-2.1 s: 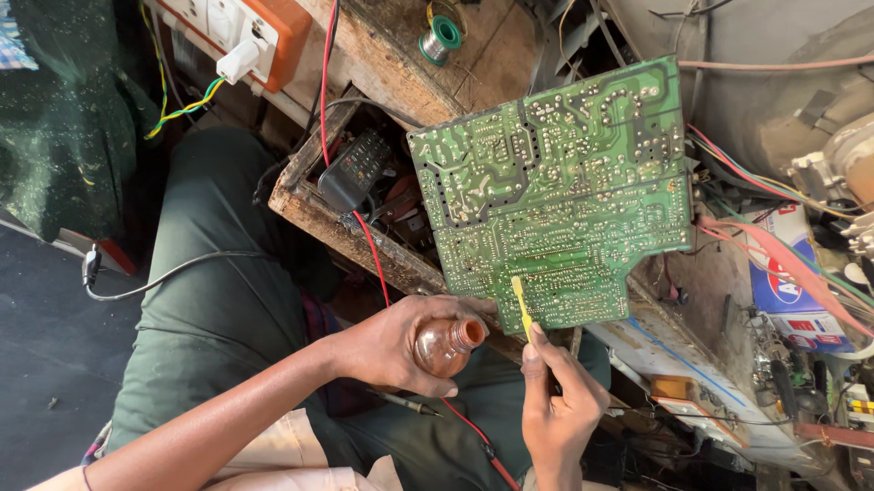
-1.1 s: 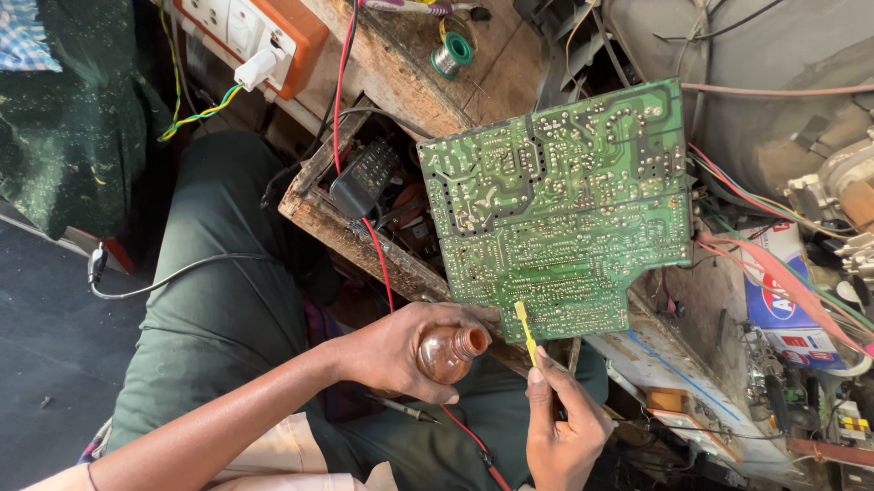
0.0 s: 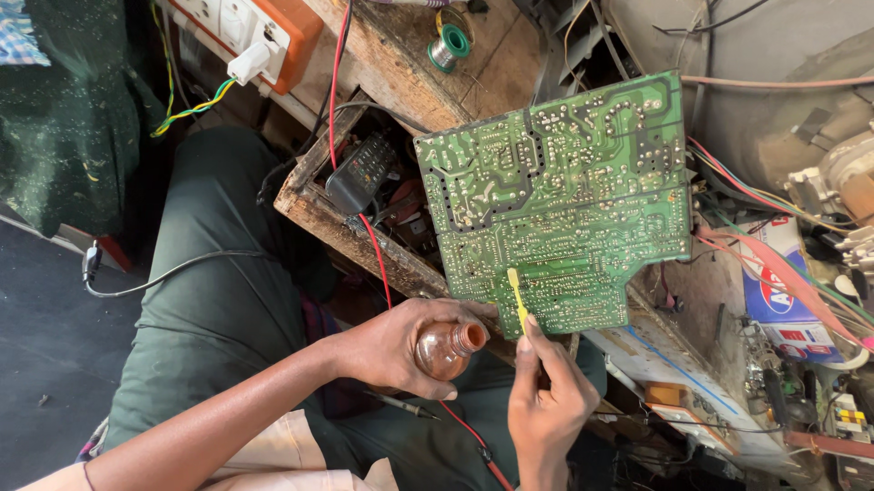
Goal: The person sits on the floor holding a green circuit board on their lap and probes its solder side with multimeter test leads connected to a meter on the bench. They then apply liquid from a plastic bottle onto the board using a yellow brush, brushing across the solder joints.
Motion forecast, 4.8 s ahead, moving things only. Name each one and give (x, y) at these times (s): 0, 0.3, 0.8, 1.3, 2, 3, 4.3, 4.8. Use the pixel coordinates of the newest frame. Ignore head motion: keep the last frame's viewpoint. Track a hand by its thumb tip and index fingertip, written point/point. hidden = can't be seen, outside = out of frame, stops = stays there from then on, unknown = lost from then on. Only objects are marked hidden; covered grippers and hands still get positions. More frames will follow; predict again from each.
yellow brush: (523, 312) (528, 332) (539, 320) (512, 327) (544, 314) (581, 323) (524, 323) (545, 315)
right hand: (527, 341)/(533, 321) (533, 359)/(539, 340) (544, 348)/(550, 329) (541, 357)/(542, 347) (559, 344)/(558, 343) (568, 346)/(572, 337) (558, 356)/(556, 348) (566, 349)/(570, 333)

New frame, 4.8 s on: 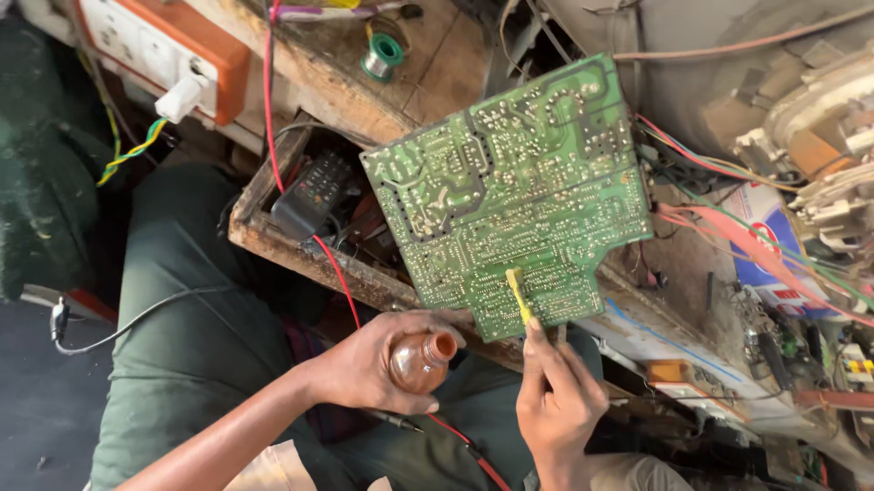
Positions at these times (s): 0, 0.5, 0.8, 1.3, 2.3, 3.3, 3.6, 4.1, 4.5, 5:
amber plastic bottle: (418, 361) (417, 363) (413, 368) (437, 423) (443, 435) (432, 406) (440, 396) (447, 379) (402, 358) (390, 349)
yellow brush: (524, 311) (610, 306) (580, 360) hidden hidden (589, 328) (582, 386) (564, 385) (514, 395) (512, 393)
left hand: (434, 412)/(461, 346) (431, 414)/(461, 348) (425, 417)/(455, 351) (439, 471)/(478, 408) (449, 483)/(467, 428) (433, 462)/(460, 392) (438, 445)/(462, 376) (437, 417)/(479, 357) (429, 403)/(476, 359) (432, 389)/(468, 367)
right hand: (550, 342)/(551, 326) (604, 343)/(604, 337) (576, 349)/(576, 338) (658, 274)/(660, 267) (660, 289)/(674, 285) (588, 334)/(590, 324) (632, 392)/(619, 386) (605, 386)/(598, 386) (520, 396)/(529, 384) (511, 395)/(521, 386)

